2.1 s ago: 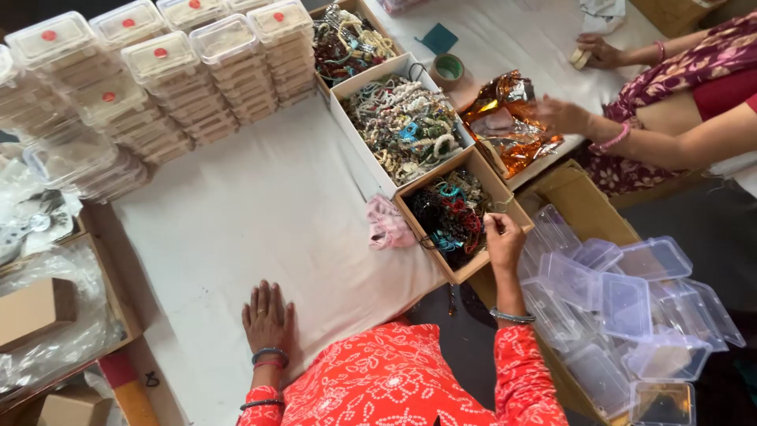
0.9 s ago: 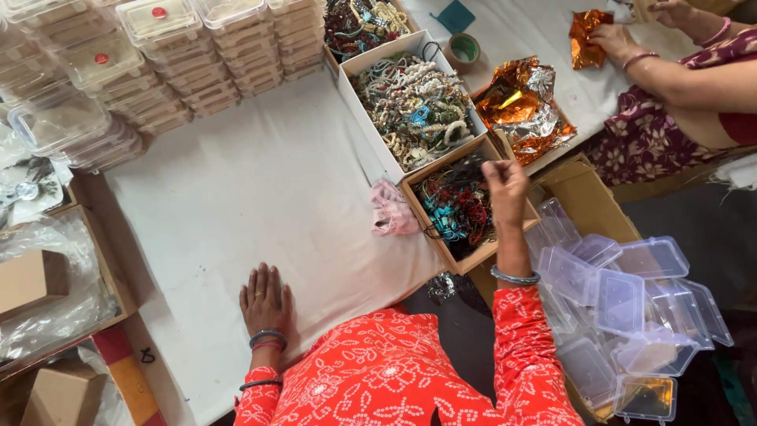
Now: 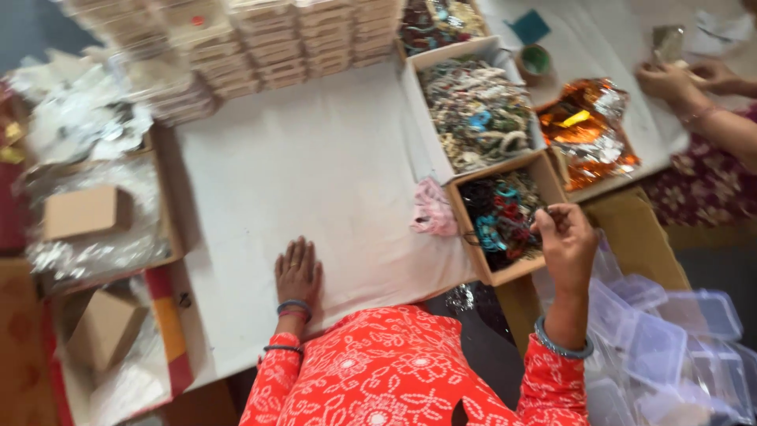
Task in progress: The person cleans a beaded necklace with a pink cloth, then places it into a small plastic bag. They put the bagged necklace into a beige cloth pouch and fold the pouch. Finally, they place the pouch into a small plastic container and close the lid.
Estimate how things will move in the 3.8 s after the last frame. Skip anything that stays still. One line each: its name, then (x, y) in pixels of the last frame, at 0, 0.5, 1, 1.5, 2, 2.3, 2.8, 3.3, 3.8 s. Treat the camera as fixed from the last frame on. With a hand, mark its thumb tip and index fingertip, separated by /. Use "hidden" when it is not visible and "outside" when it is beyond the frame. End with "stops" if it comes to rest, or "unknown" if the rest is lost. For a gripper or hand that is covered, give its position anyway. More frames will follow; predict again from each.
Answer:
black beaded necklace: (526, 231) (360, 226) (354, 199) (344, 220) (339, 229) (345, 224) stops
pink cloth: (433, 208) (433, 208) (433, 195) (339, 234) (373, 183) (294, 262) (325, 226) (372, 185) (383, 172)
left hand: (317, 263)/(307, 240) (311, 266)/(301, 245) (332, 251)/(316, 227) (330, 286)/(323, 268) (321, 288)/(314, 273) (322, 288)/(315, 275) (320, 277)/(316, 267) (317, 270)/(313, 257) (315, 271)/(313, 259)
right hand: (540, 212)/(546, 212) (425, 174)/(424, 173) (420, 223)/(427, 200) (353, 255)/(347, 247) (327, 270)/(310, 262) (324, 267)/(302, 264) (353, 256)/(339, 242) (381, 217)/(370, 208) (376, 219)/(360, 211)

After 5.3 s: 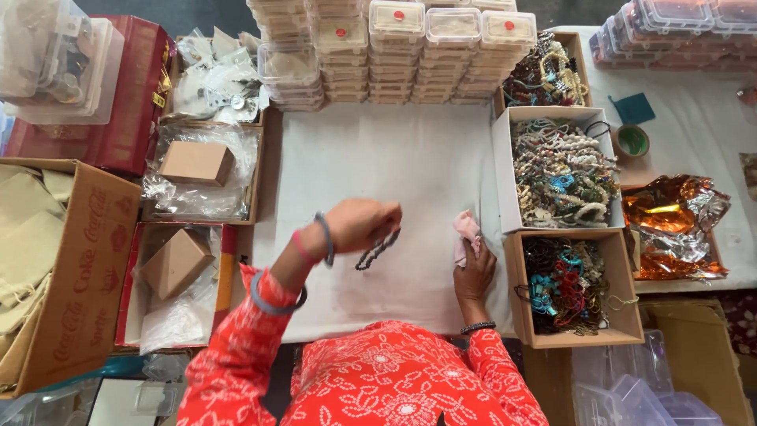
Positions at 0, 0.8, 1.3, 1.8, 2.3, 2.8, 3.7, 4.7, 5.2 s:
black beaded necklace: (377, 246) (390, 213) (381, 215) (383, 217) (379, 219) (377, 225) (379, 232) (391, 216) (384, 224)
pink cloth: (467, 233) (403, 234) (442, 183) (416, 170) (407, 171) (397, 174) (377, 219) (358, 248) (441, 202)
left hand: (392, 226)/(391, 222) (363, 276)/(362, 258) (351, 278)/(353, 260) (351, 276)/(353, 261) stops
right hand: (466, 259)/(465, 239) (413, 255)/(404, 242) (439, 210)/(435, 191) (414, 200)/(413, 185) (404, 202)/(404, 188) (406, 199)/(400, 173) (421, 200)/(413, 180) (372, 254)/(358, 240) (438, 218)/(442, 198)

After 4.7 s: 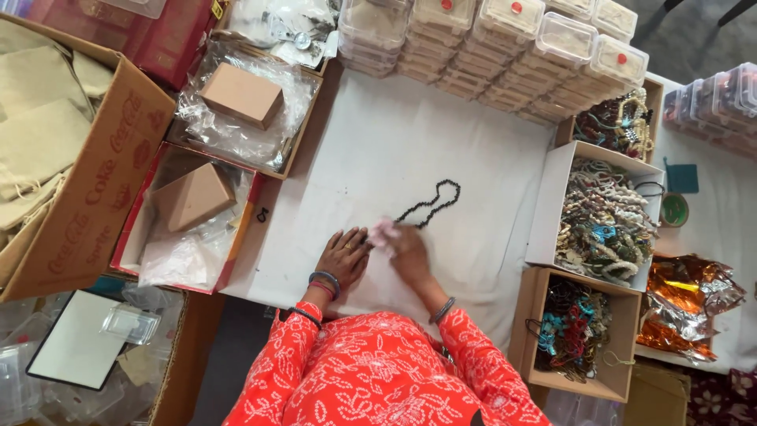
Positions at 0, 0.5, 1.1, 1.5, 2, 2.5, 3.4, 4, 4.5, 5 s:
black beaded necklace: (423, 209) (415, 216) (433, 200) (471, 212) (436, 219) (433, 222) (411, 239) (412, 236) (444, 219) (406, 218)
pink cloth: (382, 233) (476, 210) (485, 231) (485, 234) (400, 233) (416, 226) (447, 228) (449, 217) (479, 217) (477, 219)
left hand: (365, 257)/(367, 245) (365, 257)/(367, 245) (432, 206)/(427, 206) (436, 206)/(432, 205) (376, 245)/(377, 238) (376, 246)/(375, 242) (400, 247)/(405, 239) (402, 245)/(404, 241) (449, 222)/(446, 215) (385, 242)/(379, 231)
right hand: (394, 243)/(385, 224) (466, 224)/(477, 206) (472, 245)/(479, 227) (473, 245)/(479, 227) (411, 251)/(394, 234) (416, 238)/(410, 224) (471, 234)/(472, 220) (452, 230)/(444, 215) (479, 232)/(477, 212) (478, 233)/(475, 215)

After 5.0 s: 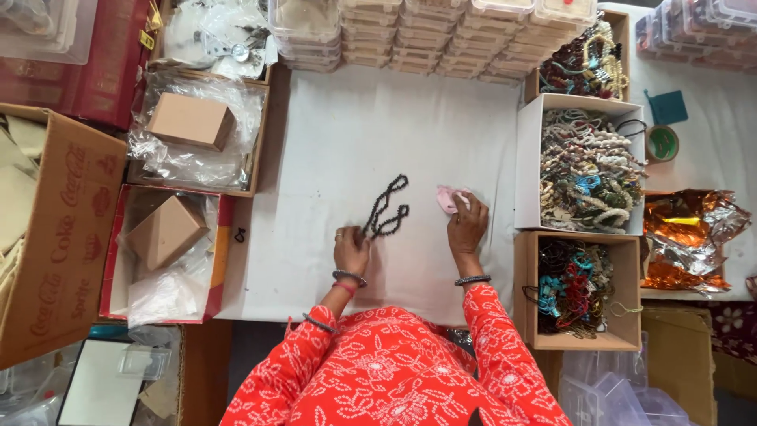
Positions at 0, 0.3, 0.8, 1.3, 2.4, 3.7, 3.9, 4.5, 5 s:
black beaded necklace: (386, 209) (382, 200) (388, 198) (381, 215) (386, 217) (417, 231) (420, 227) (402, 230) (390, 221)
pink cloth: (448, 200) (384, 221) (364, 215) (381, 186) (484, 236) stops
left hand: (368, 237)/(361, 228) (379, 250)/(376, 226) (374, 253)/(374, 229) (372, 253)/(374, 228) (379, 215)/(382, 185) (394, 227)/(400, 244) (384, 215)/(395, 232) (395, 214)/(410, 214) (376, 197)/(401, 204)
right hand: (460, 212)/(454, 194) (405, 229)/(391, 217) (386, 218)/(368, 209) (404, 200)/(395, 189) (402, 209)/(398, 213) (462, 199)/(455, 198) (461, 204)/(456, 203) (410, 231)/(410, 220) (406, 233)/(404, 222)

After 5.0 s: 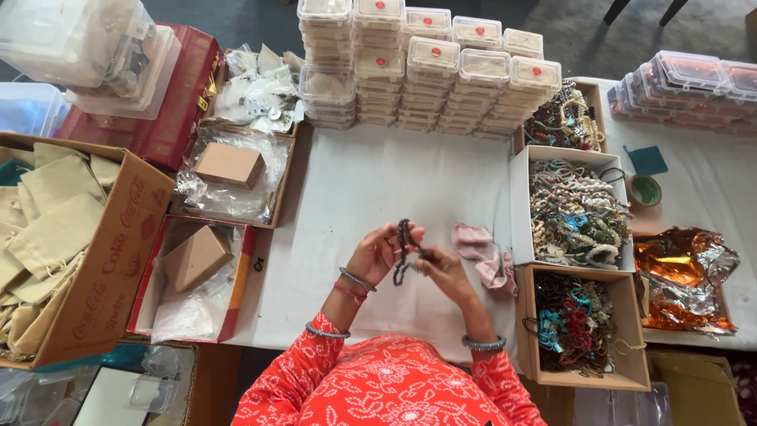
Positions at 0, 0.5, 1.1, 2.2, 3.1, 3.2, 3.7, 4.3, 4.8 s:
black beaded necklace: (403, 248) (416, 244) (412, 251) (416, 247) (408, 245) (407, 244) (414, 248) (422, 255) (415, 252)
left hand: (390, 224)/(412, 230) (407, 239)/(418, 230) (411, 244)/(414, 245) (408, 241)/(415, 237) (401, 233)/(402, 234) (400, 234)/(401, 235) (411, 243)/(414, 239) (424, 264)/(427, 250) (415, 255)/(417, 242)
right hand: (418, 263)/(416, 253) (429, 254)/(425, 241) (423, 258)/(417, 250) (421, 255)/(422, 246) (424, 263)/(424, 255) (429, 259)/(426, 249) (427, 258)/(421, 245) (432, 275)/(433, 232) (419, 270)/(422, 239)

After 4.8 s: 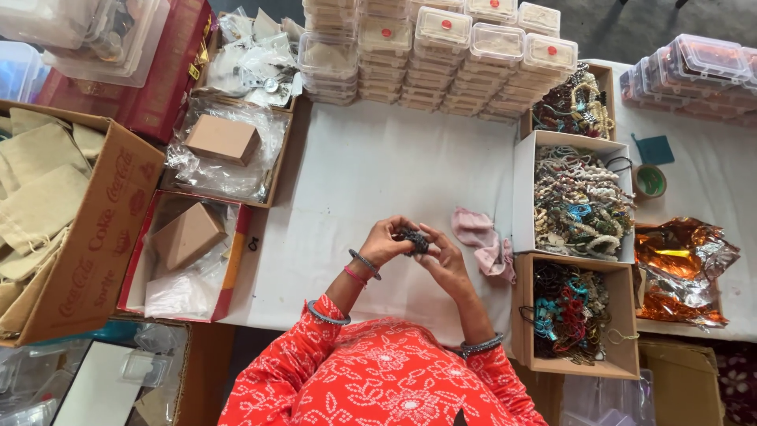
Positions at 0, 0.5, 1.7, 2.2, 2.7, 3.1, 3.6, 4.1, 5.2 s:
black beaded necklace: (413, 240) (418, 237) (412, 234) (406, 226) (405, 224) (401, 222) (393, 222) stops
small clear plastic bag: hidden hidden hidden hidden hidden hidden hidden (179, 306) (327, 255)
left hand: (413, 243)/(415, 230) (419, 243)/(418, 220) (407, 236)/(404, 224) (403, 226)/(399, 218) (396, 218)/(393, 215) (388, 226)/(387, 214) (321, 289)/(323, 285) (160, 305)/(134, 310) (309, 269)/(309, 256)
right hand: (416, 258)/(421, 226) (424, 246)/(432, 219) (420, 236)/(424, 221) (412, 228)/(414, 221) (420, 223)/(425, 216) (408, 232)/(416, 220) (429, 253)/(431, 241) (438, 239)/(445, 233) (442, 250)/(449, 240)

